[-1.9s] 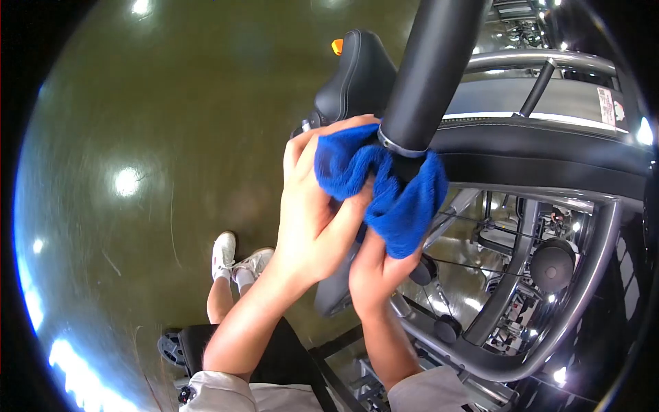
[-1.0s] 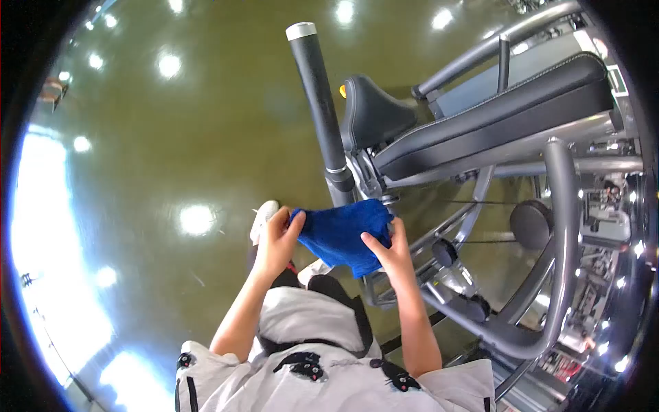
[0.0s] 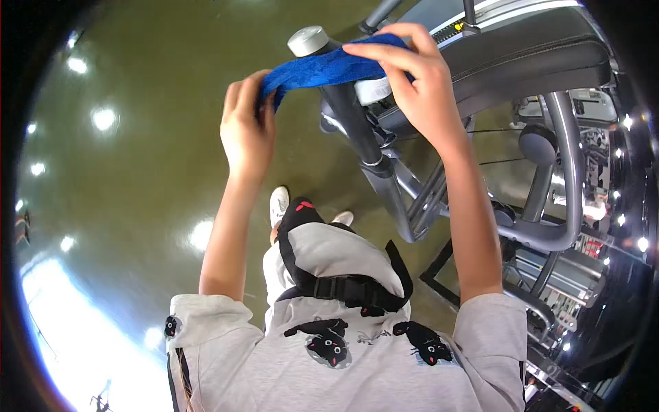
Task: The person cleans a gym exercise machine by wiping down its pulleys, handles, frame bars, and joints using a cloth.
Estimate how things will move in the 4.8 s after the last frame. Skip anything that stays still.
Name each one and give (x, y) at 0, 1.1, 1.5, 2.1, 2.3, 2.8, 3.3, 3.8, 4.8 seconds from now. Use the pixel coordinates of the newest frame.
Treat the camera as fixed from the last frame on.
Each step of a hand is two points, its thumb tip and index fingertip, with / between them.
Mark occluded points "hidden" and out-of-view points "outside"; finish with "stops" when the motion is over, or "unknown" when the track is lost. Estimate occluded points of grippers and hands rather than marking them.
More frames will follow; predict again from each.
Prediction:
blue cleaning cloth: (332, 68) (368, 180) (340, 153) (331, 85) (342, 114) (370, 186) (376, 164) (384, 190) (375, 171)
left hand: (267, 96)/(265, 76) (318, 188)/(323, 171) (340, 179)/(334, 147) (311, 104)/(304, 90) (320, 129)/(314, 115) (339, 201)/(340, 187) (334, 172)/(336, 150) (345, 208)/(346, 196) (345, 205)/(346, 191)
right hand: (389, 59)/(356, 48) (420, 196)/(402, 186) (376, 162)/(345, 155) (387, 92)/(345, 69) (391, 126)/(354, 105) (405, 193)/(386, 184) (423, 178)/(407, 160) (419, 199)/(407, 185) (374, 178)/(393, 159)

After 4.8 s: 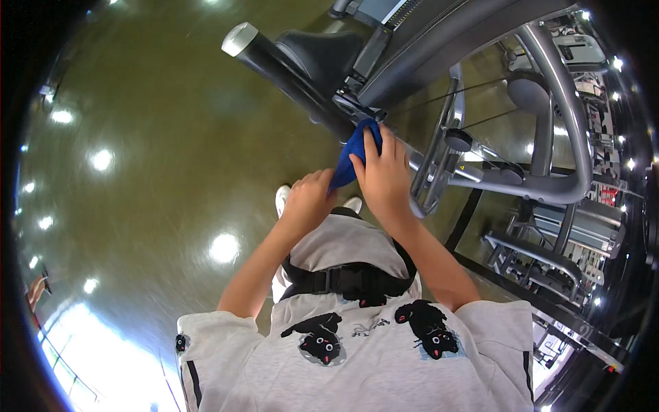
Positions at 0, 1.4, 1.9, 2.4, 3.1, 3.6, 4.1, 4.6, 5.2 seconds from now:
blue cleaning cloth: (355, 149) (387, 179) (386, 177) (388, 166) (375, 170) (376, 168) (376, 164) (367, 156) (361, 155)
left hand: (332, 191)/(331, 176) (377, 210)/(375, 197) (373, 202)/(363, 188) (363, 185)/(366, 172) unknown
right hand: (354, 156)/(369, 132) (399, 175)/(389, 172) (414, 171)/(404, 167) (400, 166)/(399, 158) (394, 163)/(395, 157) (394, 162)/(395, 154) (389, 166)/(392, 156) (368, 174)/(382, 145) (363, 169)/(379, 134)

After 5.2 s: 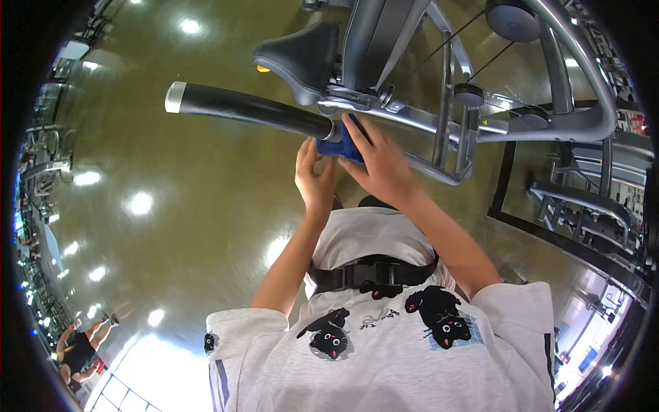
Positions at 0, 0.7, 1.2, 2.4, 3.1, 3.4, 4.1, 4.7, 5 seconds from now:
blue cleaning cloth: (344, 144) (352, 142) (345, 138) (429, 189) (348, 144) (386, 157) (414, 165) (406, 166) (404, 157)
left hand: (333, 154)/(317, 135) (342, 152)/(333, 134) (358, 156)/(340, 129) (427, 187)/(420, 192) (387, 149)/(368, 140) (392, 180)/(389, 160) (399, 170)/(399, 155) (431, 160)/(398, 152) (396, 171)/(395, 146)
right hand: (346, 159)/(349, 119) (357, 154)/(361, 115) (330, 156)/(345, 107) (441, 189)/(439, 176) (439, 202)/(433, 194) (431, 201)/(423, 193) (420, 211)/(416, 201) (431, 208)/(428, 200) (421, 198)/(415, 192)

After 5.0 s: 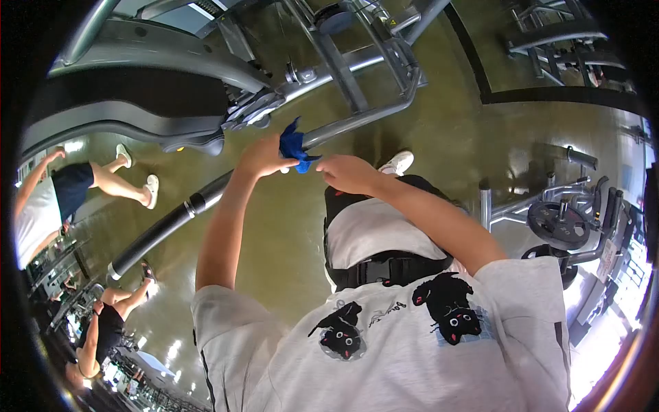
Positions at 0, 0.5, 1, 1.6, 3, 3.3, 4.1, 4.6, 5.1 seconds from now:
blue cleaning cloth: (295, 145) (315, 130) (339, 133) (353, 126) (370, 113) (367, 105) (352, 88) (343, 71) (342, 70)
left hand: (293, 165)/(280, 143) (310, 151)/(305, 138) (328, 143)/(327, 134) (343, 135)/(344, 127) (386, 135)/(376, 115) (380, 113)/(367, 99) (356, 86)/(341, 97) (346, 72)/(328, 79) (350, 83)/(329, 83)
right hand: (328, 175)/(323, 171) (335, 167)/(330, 162) (353, 171)/(348, 166) (352, 156)/(347, 146) (398, 109)/(391, 111) (392, 104)/(395, 95) (364, 93)/(363, 85) (361, 85)/(361, 84) (357, 80)/(354, 73)

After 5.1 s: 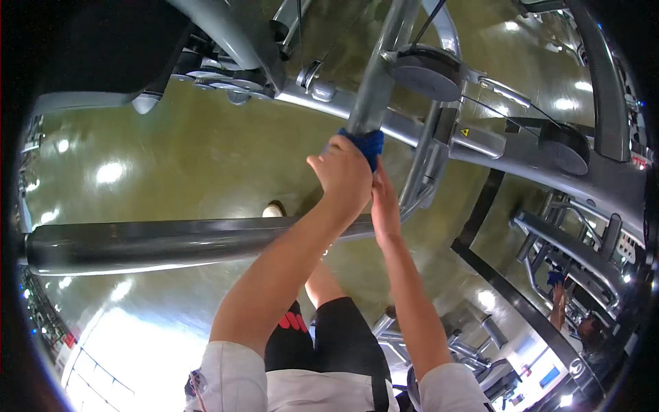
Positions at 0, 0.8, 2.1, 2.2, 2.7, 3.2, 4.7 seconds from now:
blue cleaning cloth: (364, 144) (381, 70) (359, 102) (362, 101) (365, 101) (351, 119) (351, 123)
left hand: (356, 169)/(331, 146) (382, 104)/(357, 70) (383, 128)/(374, 126) (384, 128)/(375, 125) (379, 134)/(354, 125) (360, 166)/(343, 150) (359, 159)/(331, 151)
right hand: (368, 178)/(373, 159) (377, 82)/(385, 77) (361, 93)/(361, 95) (359, 95)/(358, 96) (357, 95)/(374, 85) (354, 125)/(370, 104) (348, 107)/(397, 87)

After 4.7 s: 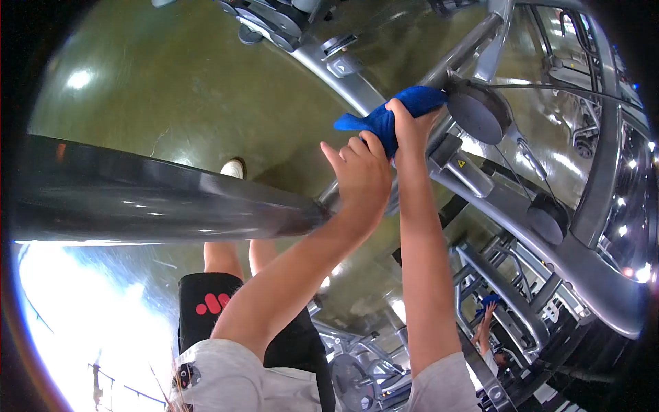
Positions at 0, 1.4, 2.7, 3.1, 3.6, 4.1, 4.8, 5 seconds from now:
blue cleaning cloth: (387, 117) (334, 189) (338, 208) (358, 201) (346, 221) (376, 213) (374, 228) (371, 217)
left hand: (382, 157)/(360, 137) (324, 250)/(326, 217) (321, 239)/(335, 209) (355, 249)/(378, 227) (337, 230)/(366, 200) (349, 229)/(375, 210) (371, 236)/(376, 218) (369, 221)/(361, 204)
right hand: (391, 101)/(437, 103) (336, 187)/(336, 176) (328, 216)/(343, 207) (342, 219)/(353, 210) (335, 224)/(349, 211) (358, 221)/(372, 211) (370, 239)/(371, 232) (372, 227)/(360, 222)

